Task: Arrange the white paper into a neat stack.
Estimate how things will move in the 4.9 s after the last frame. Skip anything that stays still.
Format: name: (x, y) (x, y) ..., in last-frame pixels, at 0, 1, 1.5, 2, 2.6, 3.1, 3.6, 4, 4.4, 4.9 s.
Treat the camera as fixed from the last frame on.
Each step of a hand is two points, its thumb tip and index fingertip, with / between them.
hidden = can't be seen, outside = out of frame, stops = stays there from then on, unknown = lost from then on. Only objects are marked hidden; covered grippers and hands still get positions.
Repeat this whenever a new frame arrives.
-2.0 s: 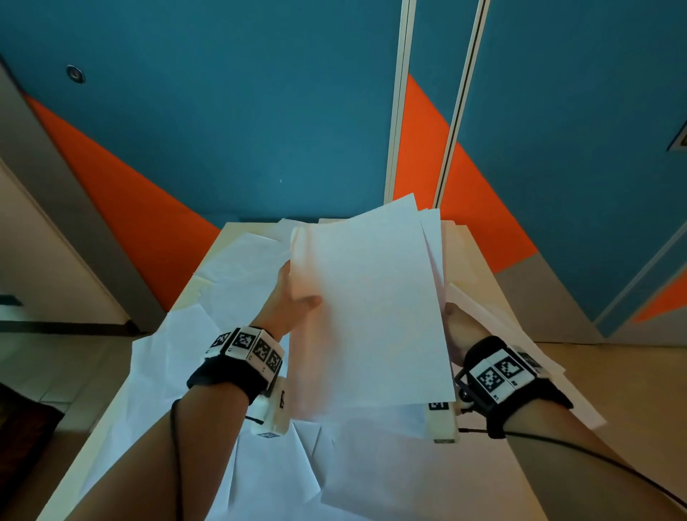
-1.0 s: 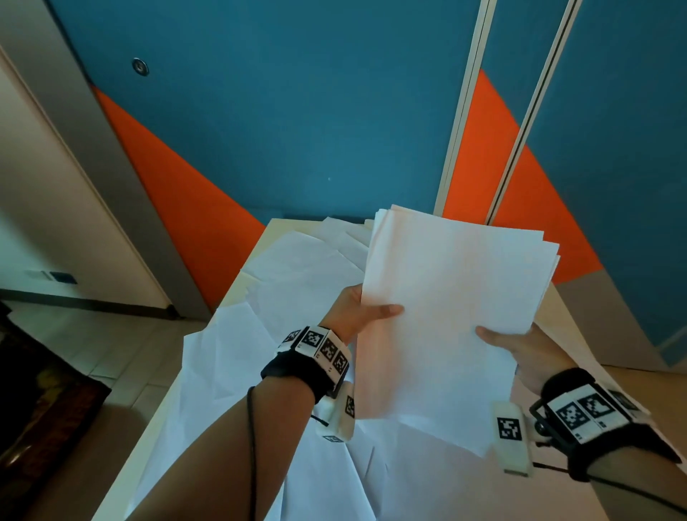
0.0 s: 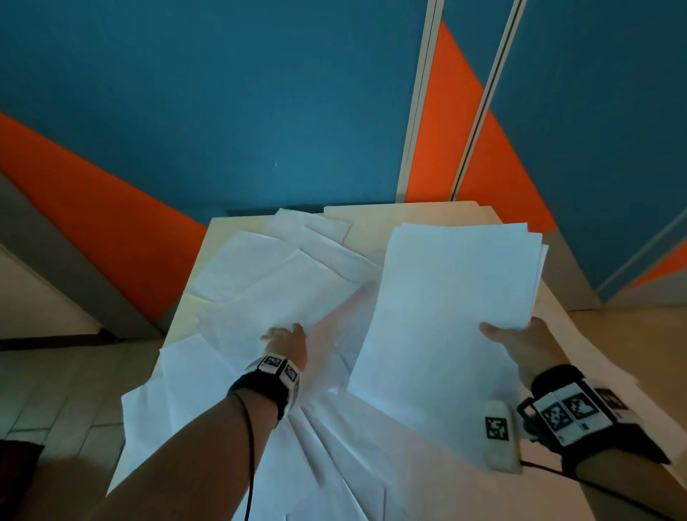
stack of white paper: (447, 333) (491, 330) (447, 331) (444, 327) (430, 326) (417, 323) (380, 328) (365, 339) stops
white paper sheet: (279, 309) (400, 305) (445, 331) hidden hidden hidden hidden hidden hidden hidden
white paper sheets: hidden hidden (249, 392) (249, 392) (250, 383) (250, 357) (216, 458) (207, 490) (203, 483) (127, 453)
left hand: (293, 341)/(288, 323) (335, 290)/(337, 281) (377, 319)/(366, 290) (325, 352)/(313, 344) (294, 413)/(265, 369) (232, 342)/(236, 342) (170, 441)/(150, 451) (167, 484)/(149, 490) (143, 481)/(120, 449) (98, 387)/(94, 369)
right hand: (482, 326)/(484, 320) (477, 326)/(482, 319) (535, 284)/(483, 288) (471, 316)/(481, 303) (458, 318)/(469, 303) (443, 310)/(458, 298) (405, 312)/(418, 298) (387, 324)/(394, 311) (387, 323)/(397, 310) (392, 323)/(400, 313)

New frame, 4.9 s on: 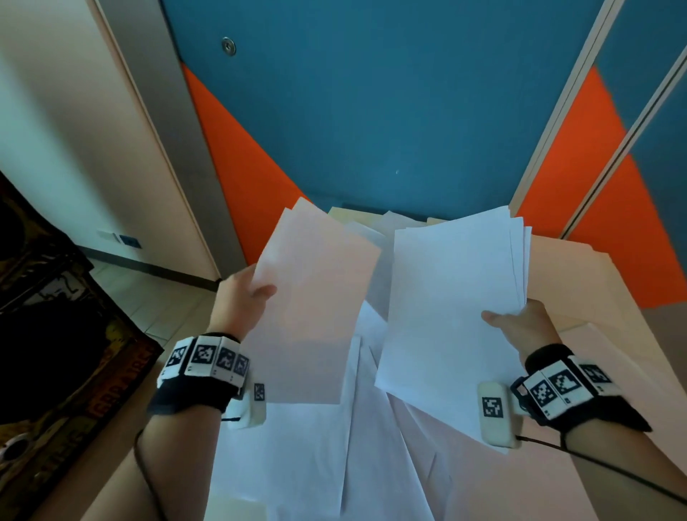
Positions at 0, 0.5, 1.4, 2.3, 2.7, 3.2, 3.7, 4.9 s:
stack of white paper: (453, 320) (480, 317) (427, 320) (449, 326) (463, 323) (450, 338) (456, 340) (469, 332)
white paper sheets: (306, 306) (379, 326) hidden hidden hidden hidden hidden hidden
white paper sheets: (290, 446) (290, 446) (290, 446) (305, 410) (318, 407) (341, 449) (359, 456) (355, 349)
left hand: (270, 282)/(267, 271) (325, 295)/(328, 288) (386, 301)/(380, 282) (259, 403)/(241, 394) (266, 398)/(267, 412) (288, 437)/(278, 433) (318, 432)/(293, 430) (285, 282)/(297, 273)
right hand: (483, 311)/(492, 307) (455, 301)/(473, 290) (475, 326)/(457, 302) (465, 306)/(488, 304) (490, 311)/(497, 307) (479, 322)/(485, 315) (485, 324)/(500, 315) (497, 314)/(522, 306)

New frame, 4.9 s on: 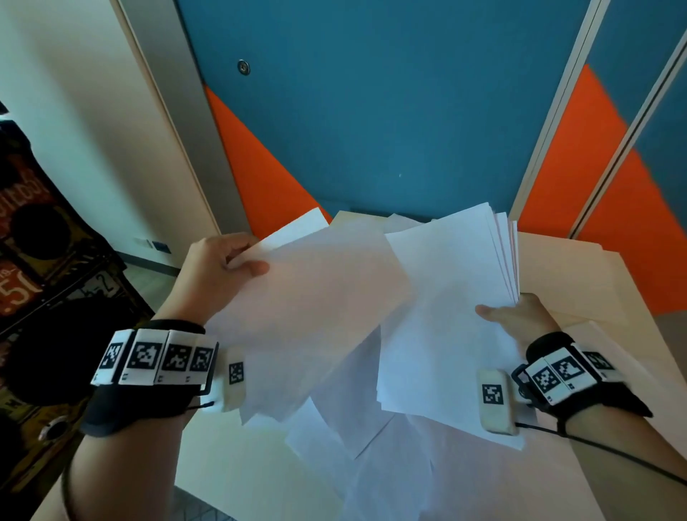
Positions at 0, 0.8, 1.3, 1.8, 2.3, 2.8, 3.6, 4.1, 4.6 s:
stack of white paper: (451, 322) (454, 298) (527, 317) (586, 332) (608, 314) (616, 296) (501, 285) (484, 278) (471, 248)
white paper sheets: (306, 312) (348, 374) (397, 271) (470, 204) (440, 271) (484, 182) (494, 281) hidden hidden
left hand: (266, 265)/(273, 256) (310, 336)/(313, 328) (334, 256)/(341, 241) (392, 203)/(398, 195) (396, 243)/(390, 237) (398, 165)/(405, 161) (425, 237)/(420, 234) (448, 244)/(447, 239) (435, 237)/(438, 220)
right hand: (474, 304)/(504, 298) (474, 309)/(493, 307) (531, 302)/(554, 303) (598, 298)/(643, 310) (654, 308)/outside (680, 285)/outside (568, 283)/(554, 276) (527, 285)/(535, 268) (497, 269)/(509, 255)

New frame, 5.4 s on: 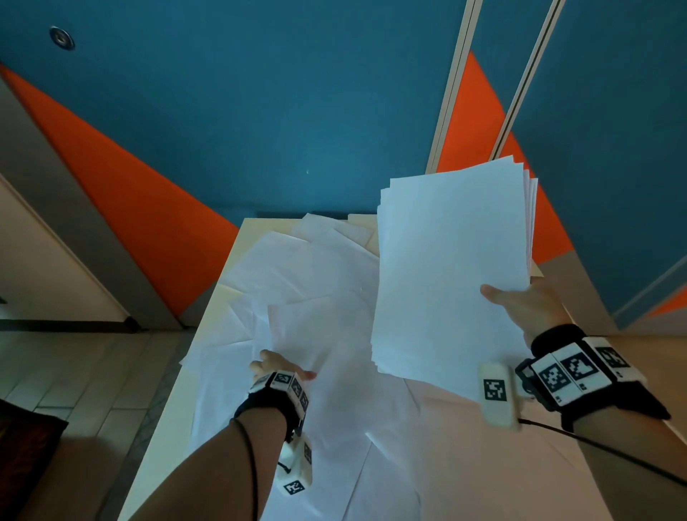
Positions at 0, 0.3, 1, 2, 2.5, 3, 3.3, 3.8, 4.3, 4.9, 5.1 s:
stack of white paper: (451, 279) (452, 288) (471, 306) (435, 320) (440, 310) (372, 309) (358, 314) (332, 317) (305, 303) (342, 350) (350, 345)
white paper sheet: (333, 365) (333, 363) (354, 298) hidden hidden hidden hidden hidden hidden hidden hidden
white paper sheet: hidden hidden (505, 500) (505, 500) (505, 500) (505, 500) (505, 508) (503, 506) (467, 438) (365, 358) hidden
left hand: (316, 369)/(262, 361) (307, 374)/(284, 365) (314, 289)/(308, 287) (404, 296)/(390, 280) (401, 301)/(387, 290) (342, 310)/(323, 312) (328, 319)/(302, 326) (303, 329)/(282, 341) (280, 331)/(262, 336) (282, 301)/(315, 318) (319, 338)/(319, 332)
right hand: (480, 284)/(490, 282) (482, 289)/(500, 286) (493, 304)/(506, 302) (480, 306)/(478, 296) (492, 311)/(483, 292) (496, 413)/(489, 389) (486, 450)/(471, 398) (484, 449)/(482, 426) (464, 365)/(460, 354) (401, 293)/(402, 281) (389, 293)/(393, 283)

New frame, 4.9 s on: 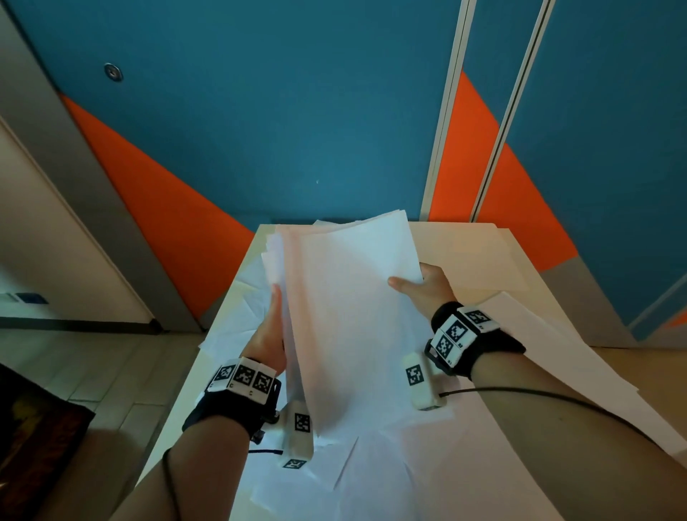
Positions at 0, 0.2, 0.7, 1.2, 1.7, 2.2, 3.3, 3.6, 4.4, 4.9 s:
stack of white paper: (338, 328) (345, 323) (316, 325) (282, 327) (287, 327) (290, 335) (364, 329) (379, 329) (388, 300) (386, 304)
white paper sheet: hidden hidden (424, 416) (404, 395) (406, 393) (424, 388) (369, 328) hidden hidden hidden
white paper sheets: (558, 354) (558, 354) (558, 354) (558, 354) (558, 354) (558, 354) (558, 354) (558, 354) (529, 359) (524, 358)
left hand: (286, 282)/(316, 301) (316, 314)/(319, 312) (273, 315)/(269, 320) (240, 324)/(234, 330) (245, 325)/(240, 328) (249, 331)/(243, 337) (320, 320)/(328, 319) (344, 297)/(358, 307) (360, 301)/(339, 302) (362, 308)/(345, 311)
right hand: (391, 278)/(393, 269) (381, 279)/(385, 272) (391, 282)/(395, 273) (408, 365)/(428, 333) (414, 361)/(420, 345) (413, 312)/(439, 319) (420, 293)/(420, 284) (430, 300)/(435, 304) (534, 353)/(554, 329) (527, 363)/(550, 335)

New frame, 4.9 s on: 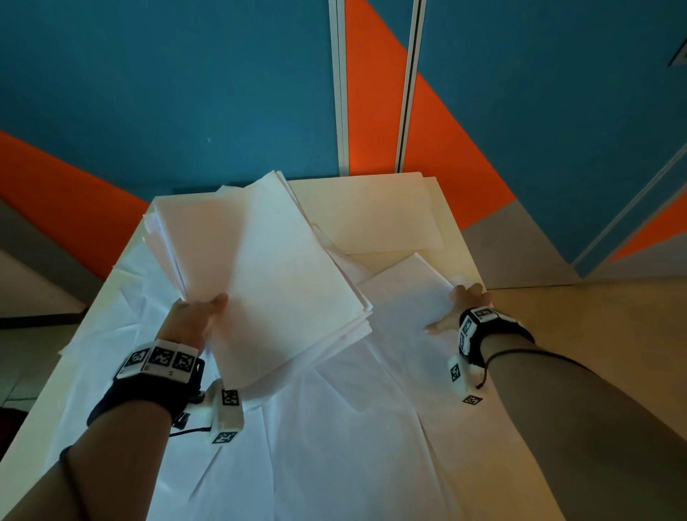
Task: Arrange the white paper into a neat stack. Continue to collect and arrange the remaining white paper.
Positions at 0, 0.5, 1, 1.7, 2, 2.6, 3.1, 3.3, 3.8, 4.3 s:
stack of white paper: (263, 285) (256, 286) (272, 285) (269, 287) (271, 289) (255, 290) (256, 294) (256, 307) (236, 307) (217, 306)
white paper sheets: (419, 328) (429, 345) (434, 384) (430, 377) (430, 372) (374, 224) (213, 301) hidden hidden hidden
left hand: (226, 294)/(215, 298) (220, 295)/(208, 298) (239, 288)/(226, 294) (235, 289)/(225, 288) (235, 288)/(221, 290) (225, 294)/(223, 289) (207, 299)/(208, 308) (200, 301)/(212, 311) (192, 293)/(197, 284) (171, 308)/(167, 306)
right hand: (426, 330)/(457, 296) (438, 299)/(448, 285) (461, 366)/(487, 341) (466, 349)/(487, 337) (468, 326)/(472, 312) (443, 173)/(444, 159) (289, 243)/(314, 236) (296, 263)/(309, 252) (269, 267)/(310, 218) (243, 270)/(251, 260)

